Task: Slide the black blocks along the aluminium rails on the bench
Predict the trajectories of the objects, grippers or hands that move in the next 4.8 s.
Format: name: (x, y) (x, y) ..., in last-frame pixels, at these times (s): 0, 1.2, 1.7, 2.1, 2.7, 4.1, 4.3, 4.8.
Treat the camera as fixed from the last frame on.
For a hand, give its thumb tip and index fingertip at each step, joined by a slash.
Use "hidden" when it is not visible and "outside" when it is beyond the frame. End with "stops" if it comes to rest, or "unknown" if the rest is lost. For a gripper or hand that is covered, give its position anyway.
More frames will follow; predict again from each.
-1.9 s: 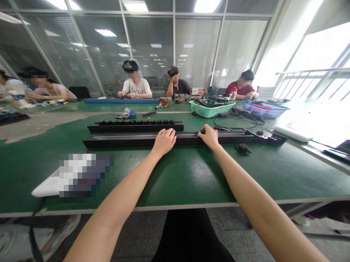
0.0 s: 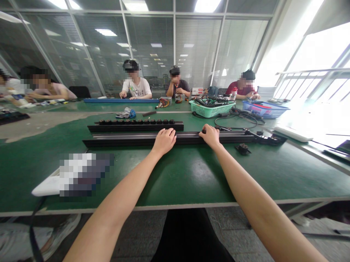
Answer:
right hand: (202, 132)/(202, 131) (203, 132)/(203, 131) (203, 132)/(204, 131) (205, 132)/(205, 131) (206, 132)/(209, 130) stops

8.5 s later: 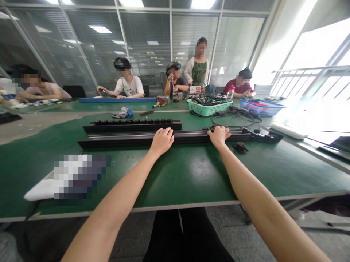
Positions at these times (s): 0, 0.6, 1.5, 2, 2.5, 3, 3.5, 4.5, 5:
small black sliding block: (212, 130) (212, 129) (214, 130) (215, 130) (216, 129) (217, 130) (218, 130) (221, 129) (223, 130)
right hand: (210, 131)/(213, 132) (211, 131)/(214, 131) (213, 131)/(217, 131) (213, 130)/(217, 131) (216, 130)/(220, 131) (216, 130)/(220, 131) (218, 130)/(222, 130) (220, 130)/(226, 129) (219, 131)/(225, 129)

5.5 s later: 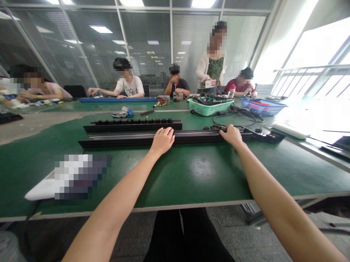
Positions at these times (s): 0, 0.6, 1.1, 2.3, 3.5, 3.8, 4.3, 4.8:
small black sliding block: (225, 130) (229, 129) (230, 130) (233, 129) stops
right hand: (221, 131)/(227, 129) (223, 131)/(229, 131) (223, 131)/(229, 133) (229, 131)/(235, 130) (230, 131)/(236, 131) (231, 131)/(237, 131) stops

